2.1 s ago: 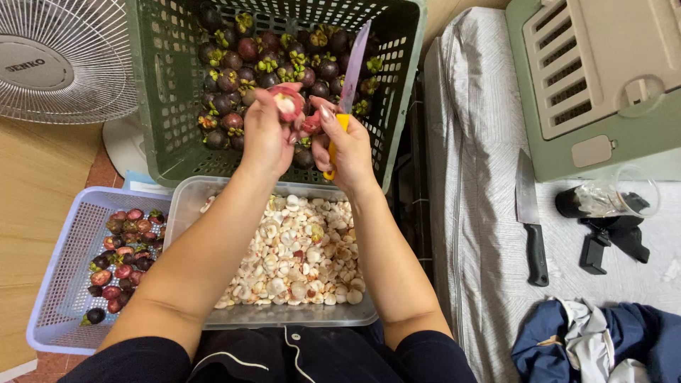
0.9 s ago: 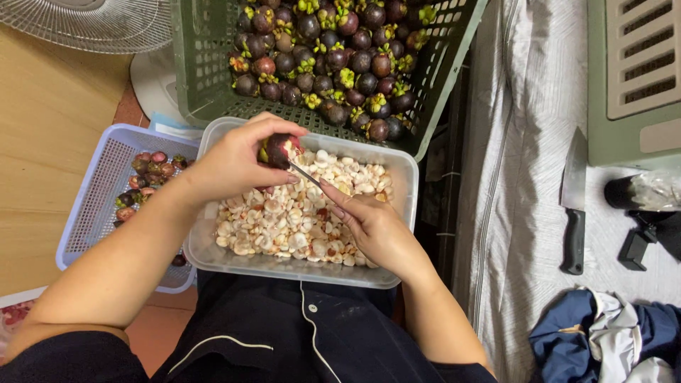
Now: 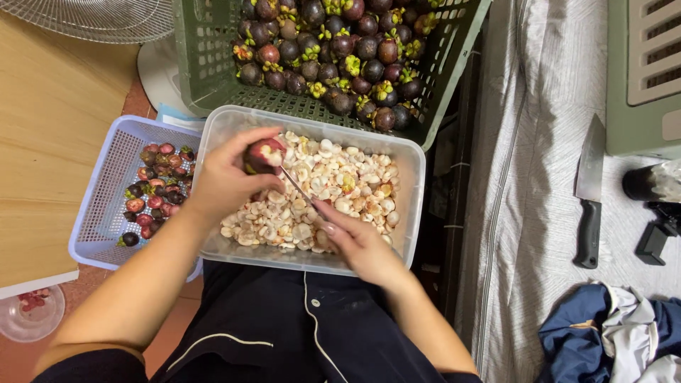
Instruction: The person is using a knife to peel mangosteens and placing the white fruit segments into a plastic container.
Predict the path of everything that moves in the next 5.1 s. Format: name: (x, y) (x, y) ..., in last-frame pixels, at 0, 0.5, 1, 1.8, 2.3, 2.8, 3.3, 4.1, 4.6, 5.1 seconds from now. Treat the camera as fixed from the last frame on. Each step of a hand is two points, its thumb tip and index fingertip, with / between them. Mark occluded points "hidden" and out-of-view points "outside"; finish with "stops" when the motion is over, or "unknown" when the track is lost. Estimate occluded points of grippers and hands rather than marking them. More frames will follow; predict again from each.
yellow-handled paring knife: (311, 203) (322, 204) (327, 204) (330, 205) (332, 208) (333, 199) (336, 204) (340, 202) (346, 200) (350, 198)
mangosteen: (265, 156) (281, 159) (283, 172) (276, 172) (283, 184) (296, 169) (298, 180) (304, 181) (293, 165) (294, 173)
left hand: (285, 186)/(280, 133) (283, 182)/(293, 139) (291, 211)/(303, 153) (307, 203)/(280, 153) (292, 220)/(303, 173) (318, 199)/(302, 150) (303, 208)/(310, 164) (286, 183)/(313, 165) (303, 188)/(297, 146) (304, 197)/(302, 155)
right hand: (327, 230)/(315, 203) (335, 230)/(322, 201) (342, 229)/(329, 201) (337, 228)/(330, 203) (368, 241)/(335, 208) (346, 220)/(335, 195) (357, 232)/(335, 203) (355, 229)/(338, 200) (356, 226)/(345, 194) (361, 227)/(348, 197)

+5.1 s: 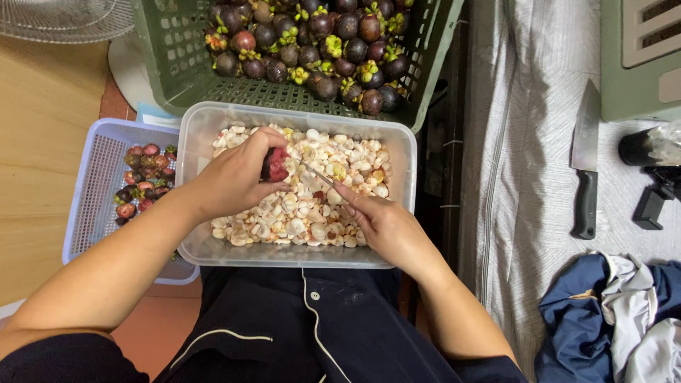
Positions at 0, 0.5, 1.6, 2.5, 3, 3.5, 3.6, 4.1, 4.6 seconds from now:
yellow-handled paring knife: (335, 186) (350, 201) (356, 89) (340, 73) (372, 59) (353, 121) (354, 152) (322, 172) (318, 191)
mangosteen: (275, 165) (68, 184) hidden hidden hidden hidden hidden hidden hidden
mangosteen: hidden hidden (289, 23) (313, 63) (304, 46) (286, 54) (284, 77) (277, 132) (267, 154)
left hand: (287, 189)/(281, 145) (114, 192)/(63, 181) (280, 22)/outside (346, 81)/(328, 26) (268, 13)/(323, 21) (295, 68)/(296, 31) (304, 112)/(305, 57) (307, 153)/(282, 117) (286, 178)/(276, 127)
right hand: (348, 215)/(333, 186) (369, 225)/(354, 196) (364, 119)/(357, 80) (357, 92)/(347, 43) (386, 63)/(368, 31) (361, 141)/(354, 102) (358, 166)/(346, 129) (331, 192)/(321, 164) (332, 213)/(315, 188)

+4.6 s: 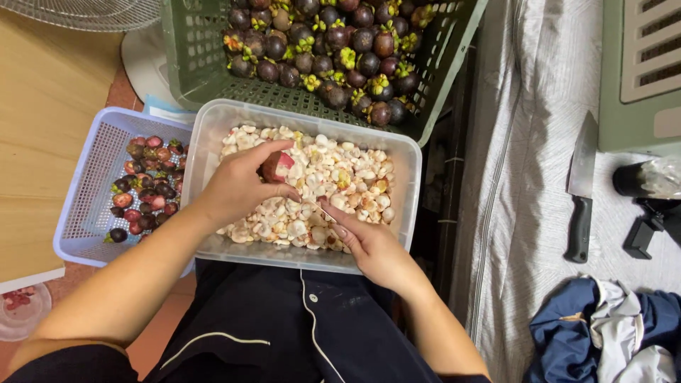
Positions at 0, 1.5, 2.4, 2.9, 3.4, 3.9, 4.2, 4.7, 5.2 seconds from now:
yellow-handled paring knife: (325, 207) (365, 200) (320, 103) (354, 84) (351, 79) (333, 165) (327, 187) (351, 193) (378, 191)
mangosteen: hidden hidden (304, 86) (322, 70) (315, 80) (292, 118) (282, 143) (171, 150) hidden
left hand: (294, 192)/(288, 141) (257, 59)/(249, 28) (335, 116)/(324, 73) (358, 79)/(332, 30) (268, 17)/(320, 49) (311, 157)/(312, 108) (313, 167)/(284, 133) (213, 177)/(185, 137) (273, 58)/(261, 32)
right hand: (337, 231)/(322, 203) (366, 217)/(364, 183) (334, 124)/(328, 80) (369, 92)/(353, 54) (356, 95)/(361, 55) (347, 181)/(334, 149) (331, 199)/(322, 175) (354, 211)/(351, 181) (379, 205)/(384, 169)

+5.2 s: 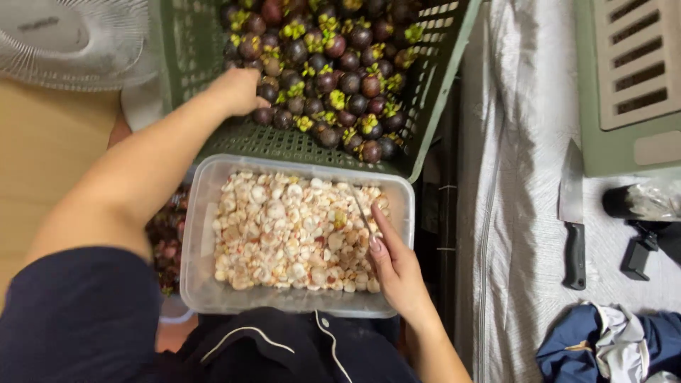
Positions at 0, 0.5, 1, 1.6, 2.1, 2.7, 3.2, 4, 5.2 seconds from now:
yellow-handled paring knife: (369, 229) (382, 146) (319, 136) (319, 136) (331, 137) (358, 119) (342, 133) (341, 203) (310, 235)
mangosteen: hidden (270, 66) (303, 116) (304, 130) (307, 122) (307, 101) (302, 113) (298, 146) (279, 214)
left hand: (268, 109)/(256, 87) (281, 77)/(270, 56) (279, 98)/(303, 96) (342, 135)/(318, 112) (322, 123)/(321, 100) (266, 87)/(334, 83) (271, 76)/(314, 96) (309, 172)/(314, 117) (302, 236)/(297, 192)
right hand: (371, 242)/(374, 208) (385, 172)/(383, 145) (331, 154)/(332, 114) (337, 154)/(327, 118) (347, 147)/(335, 105) (372, 126)/(353, 99) (350, 135)/(341, 105) (354, 219)/(345, 188) (322, 256)/(310, 235)

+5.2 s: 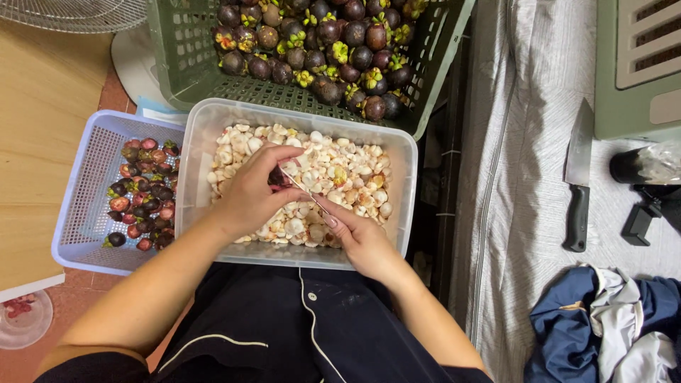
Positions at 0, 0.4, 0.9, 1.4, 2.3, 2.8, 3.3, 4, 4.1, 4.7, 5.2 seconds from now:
yellow-handled paring knife: (314, 199) (323, 201) (319, 201) (318, 199) (343, 218) (338, 201) (353, 188) (406, 161) (406, 124) (310, 83) (334, 71)
mangosteen: (281, 176) (279, 173) (282, 172) (285, 175) (282, 200) (280, 182) (84, 182) hidden hidden hidden hidden
mangosteen: hidden hidden hidden hidden hidden hidden hidden hidden (245, 5) (294, 73) (304, 63)
left hand: (305, 200)/(300, 153) (310, 191)/(288, 143) (314, 197)/(292, 150) (315, 198)/(295, 154) (291, 237)/(311, 196) (290, 218)/(313, 175) (120, 185)/(92, 147) (227, 38)/(235, 19) (255, 29)/outside (329, 97)/(312, 53) (348, 66)/(303, 13)
right hand: (327, 221)/(314, 199) (331, 222)/(326, 199) (328, 221)/(320, 197) (328, 219)/(318, 196) (361, 231)/(343, 209) (352, 216)/(339, 194) (369, 207)/(355, 184) (399, 192)/(402, 160) (410, 155)/(404, 124) (328, 106)/(319, 67) (347, 85)/(328, 57)

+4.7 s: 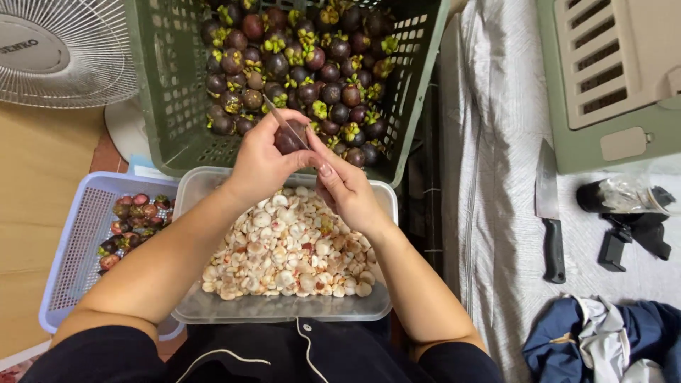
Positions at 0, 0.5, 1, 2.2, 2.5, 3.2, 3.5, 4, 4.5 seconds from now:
yellow-handled paring knife: (304, 146) (324, 135) (312, 124) (315, 233) (331, 238) (341, 233) (296, 194) (344, 167) (392, 108)
mangosteen: (291, 137) (300, 132) (286, 106) (255, 212) (188, 209) hidden hidden hidden hidden
left hand: (321, 156)/(305, 121) (336, 133)/(299, 95) (247, 86)/(306, 98) (280, 238)/(274, 181) (223, 228)/(206, 179) (252, 131)/(253, 113) (241, 117)/(228, 101) (256, 100)/(247, 83) (286, 104)/(275, 80)
right hand: (320, 165)/(312, 132) (336, 147)/(319, 123) (322, 134)/(307, 117) (327, 253)/(317, 231) (332, 252)/(320, 226) (343, 257)/(336, 221) (290, 213)/(291, 154) (323, 173)/(335, 129) (389, 125)/(402, 86)

